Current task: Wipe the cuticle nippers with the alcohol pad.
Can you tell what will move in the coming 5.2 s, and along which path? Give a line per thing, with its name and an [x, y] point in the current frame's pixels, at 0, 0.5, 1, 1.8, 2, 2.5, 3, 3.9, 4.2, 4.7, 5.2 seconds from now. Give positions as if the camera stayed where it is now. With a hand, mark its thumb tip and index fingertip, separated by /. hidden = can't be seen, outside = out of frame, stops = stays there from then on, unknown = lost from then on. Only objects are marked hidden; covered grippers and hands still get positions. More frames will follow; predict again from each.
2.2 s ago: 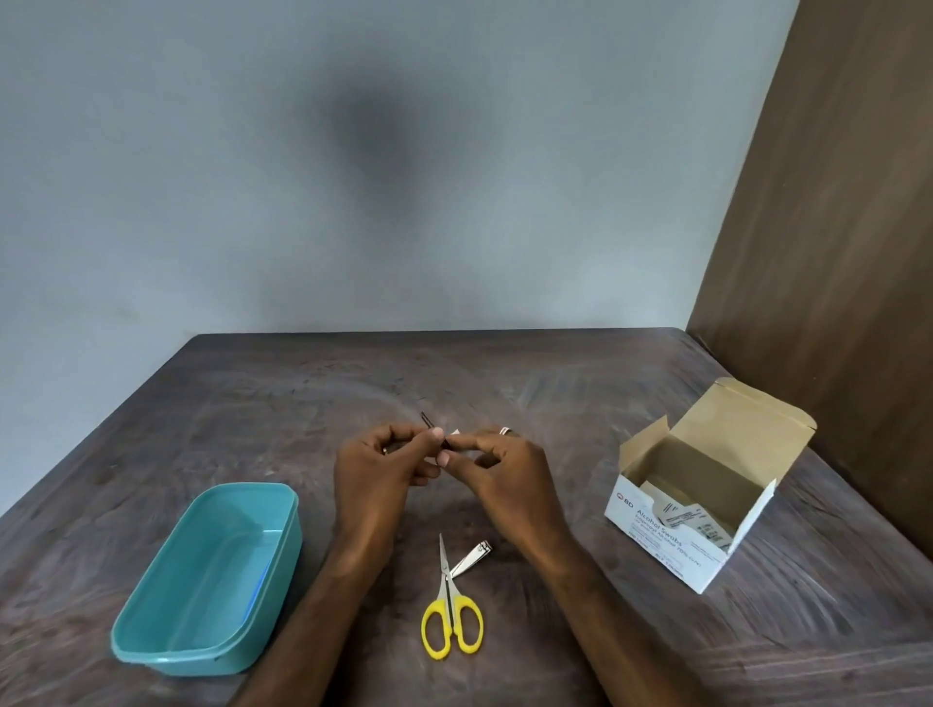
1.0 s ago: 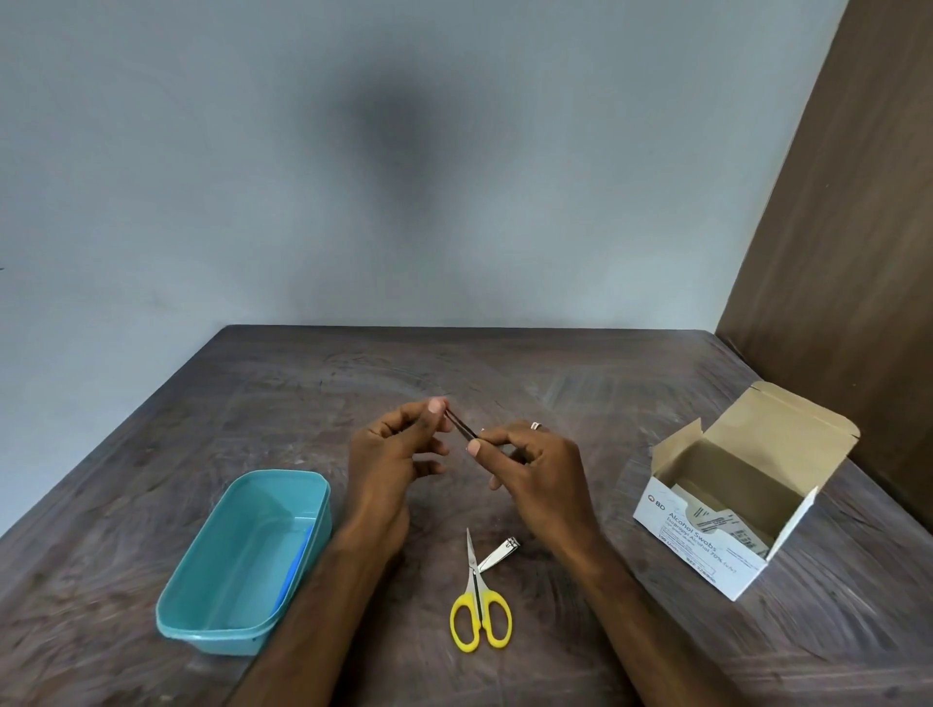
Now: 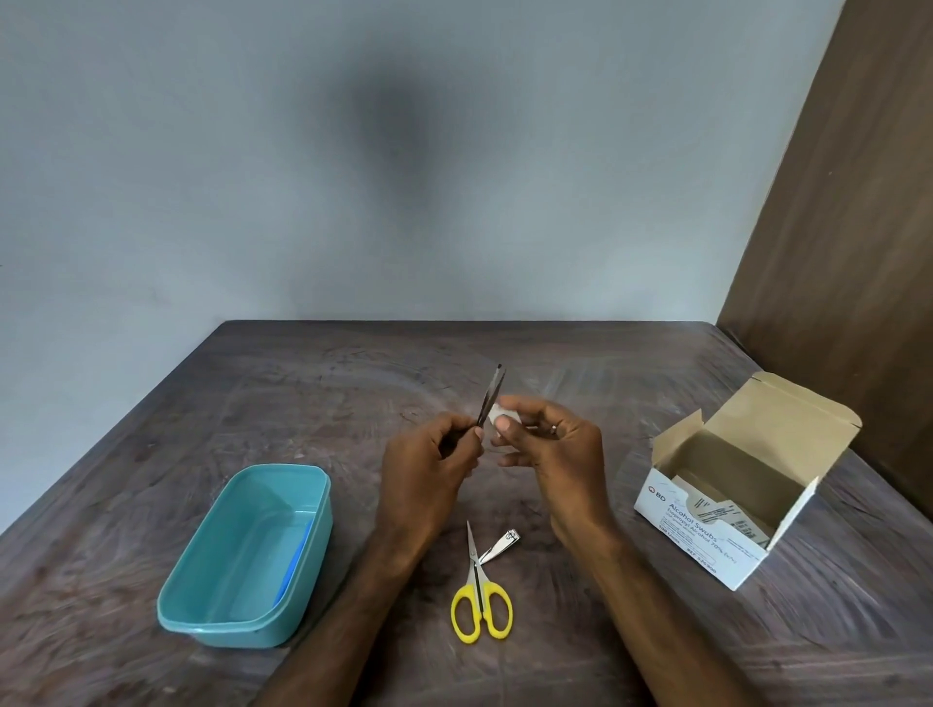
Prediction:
metal tweezer-style cuticle nippers: [488, 399] [495, 405] [501, 417] [498, 438] [499, 436] [505, 423] [500, 425] [513, 419] [501, 416] [494, 418] [512, 425]
white alcohol pad: [503, 417] [517, 402] [504, 414] [499, 437] [501, 435] [506, 425] [525, 412] [542, 405] [525, 401] [513, 406] [510, 428]
left hand: [476, 431]/[485, 423] [468, 436]/[485, 433] [471, 441]/[486, 440] [466, 445]/[483, 429] [471, 439]/[483, 432] [469, 442]/[485, 444] [464, 445]/[482, 446] [489, 435]/[493, 421] [470, 436]/[476, 423] [457, 434]/[475, 428] [475, 444]/[490, 445]
right hand: [499, 421]/[504, 396] [518, 406]/[519, 393] [502, 421]/[523, 361] [485, 439]/[488, 432] [486, 438]/[492, 427] [494, 432]/[510, 394] [517, 413]/[534, 383] [535, 406]/[550, 390] [520, 413]/[529, 385] [524, 409]/[529, 397] [516, 425]/[509, 409]

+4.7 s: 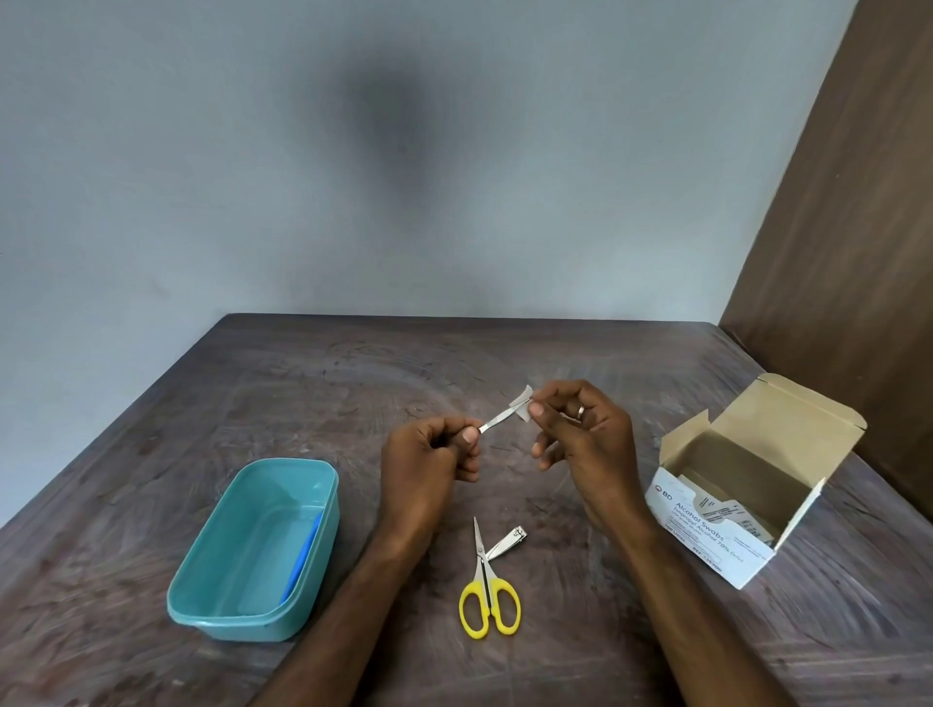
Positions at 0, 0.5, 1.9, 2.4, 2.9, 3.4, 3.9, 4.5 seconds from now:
metal tweezer-style cuticle nippers: [503, 415] [521, 422] [520, 413] [516, 422] [515, 441] [506, 442] [504, 433] [502, 423]
white alcohol pad: [522, 404] [518, 425] [504, 429] [504, 434] [500, 447] [509, 442] [523, 428] [547, 405]
left hand: [465, 431]/[484, 425] [484, 441]/[499, 442] [481, 436]/[490, 434] [485, 444]/[500, 450] [481, 448]/[494, 454] [471, 451]/[487, 453] [461, 450]/[481, 449] [460, 444]/[474, 449]
right hand: [533, 407]/[538, 395] [525, 423]/[518, 406] [502, 427]/[509, 432] [498, 438]/[509, 384] [498, 451]/[500, 435] [512, 441]/[511, 431] [525, 429]/[527, 418] [545, 408]/[549, 392]

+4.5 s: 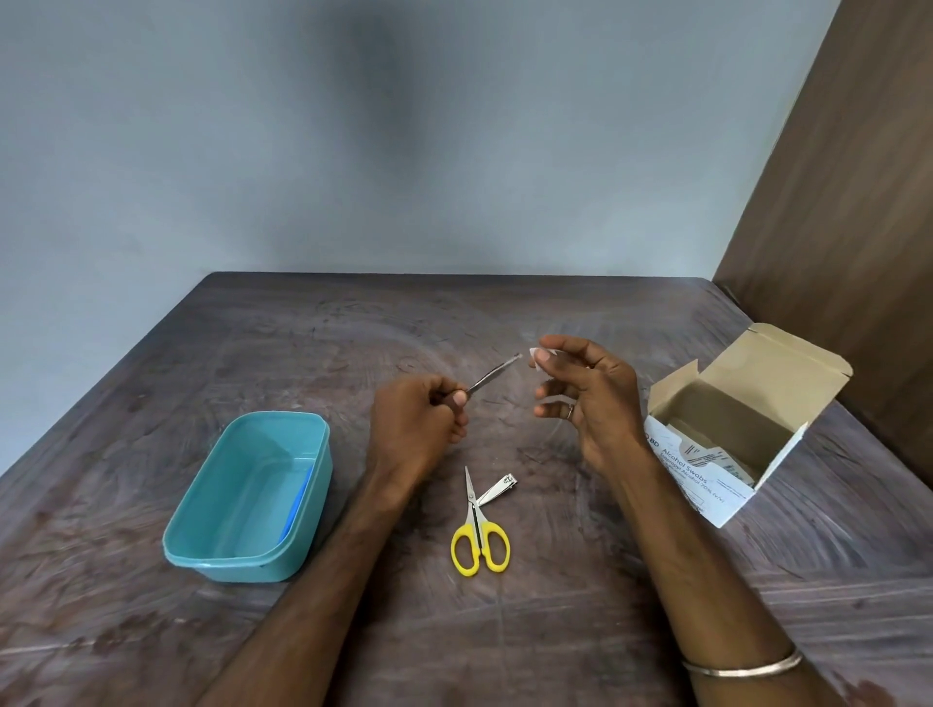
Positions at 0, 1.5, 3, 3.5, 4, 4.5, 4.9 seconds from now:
metal tweezer-style cuticle nippers: [493, 375] [510, 354] [468, 387] [499, 405] [513, 405] [487, 384] [493, 379]
white alcohol pad: [538, 356] [506, 368] [473, 401] [488, 380] [499, 385] [495, 377] [503, 369]
left hand: [451, 396]/[465, 401] [467, 377]/[476, 377] [448, 368]/[455, 357] [469, 374]/[479, 358] [475, 376]/[484, 363] [456, 360]/[449, 345] [458, 360]/[453, 344]
right hand: [536, 359]/[540, 344] [502, 366]/[495, 370] [471, 397]/[464, 395] [485, 370]/[472, 400] [492, 376]/[479, 390] [489, 376]/[470, 379] [501, 369]/[486, 368]

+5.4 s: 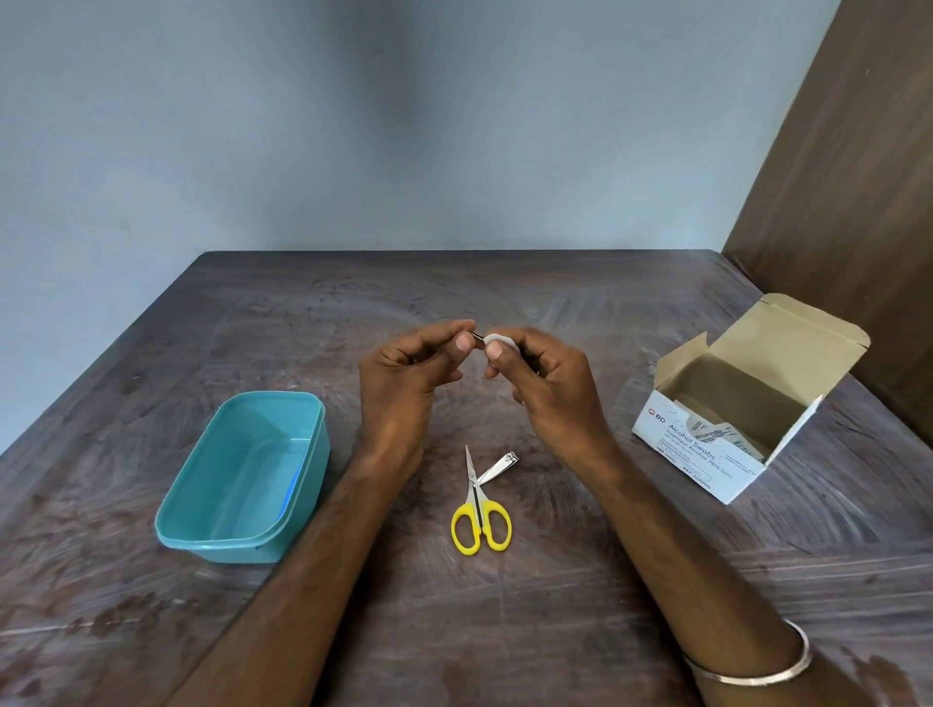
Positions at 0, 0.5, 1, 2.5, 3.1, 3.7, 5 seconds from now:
metal tweezer-style cuticle nippers: [493, 346] [495, 346] [495, 347] [478, 360] [488, 366] [499, 365] [494, 357]
left hand: [463, 341]/[464, 321] [471, 343]/[470, 325] [474, 343]/[474, 331] [479, 353]/[471, 319] [487, 360]/[479, 327] [498, 375]/[510, 390] [485, 340]/[470, 337]
right hand: [493, 342]/[481, 341] [497, 344]/[485, 335] [490, 346]/[478, 345] [504, 343]/[501, 334] [499, 353]/[491, 346] [514, 339]/[499, 334] [496, 351]/[483, 361]

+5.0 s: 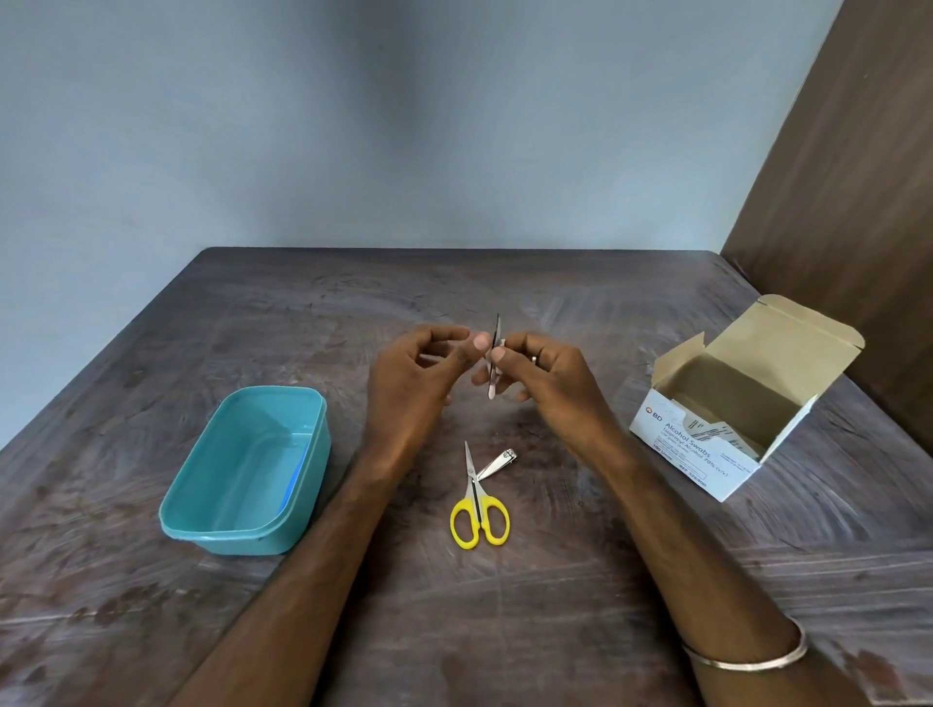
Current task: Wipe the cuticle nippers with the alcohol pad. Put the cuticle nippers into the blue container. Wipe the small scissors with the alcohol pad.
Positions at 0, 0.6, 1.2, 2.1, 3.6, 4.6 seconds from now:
metal tweezer-style cuticle nippers: [494, 354] [456, 341] [438, 348] [284, 407] hidden [279, 481]
white alcohol pad: [500, 351] [480, 364] [500, 345] [497, 368] [509, 367] [508, 348]
small yellow-handled scissors: [475, 497] [475, 497] [475, 497] [475, 497] [475, 497] [458, 435]
left hand: [485, 337]/[470, 334] [442, 322]/[441, 320] [429, 322]/[427, 326] [305, 366]/[300, 350] [357, 355]/[327, 329] [440, 446]/[425, 456]
right hand: [496, 349]/[483, 358] [483, 367]/[478, 373] [501, 353]/[503, 338] [498, 367]/[497, 345] [506, 374]/[509, 339] [510, 347]/[513, 342]

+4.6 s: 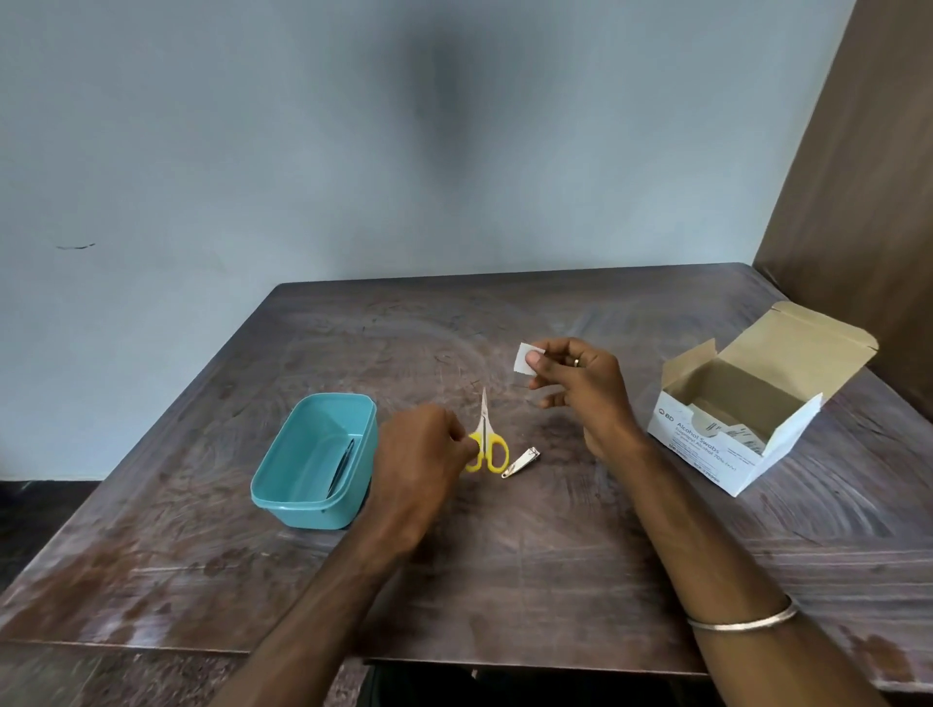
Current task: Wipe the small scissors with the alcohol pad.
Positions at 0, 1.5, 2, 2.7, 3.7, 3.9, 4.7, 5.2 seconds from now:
small yellow-handled scissors: [485, 434] [496, 373] [518, 389] [518, 387] [517, 386] [515, 385] [512, 377] [515, 387]
left hand: [469, 443]/[457, 452] [488, 351]/[491, 360] [506, 367]/[512, 365] [505, 366]/[506, 363] [503, 367]/[504, 360] [502, 366]/[504, 360] [504, 369]/[500, 367] [509, 376]/[506, 372]

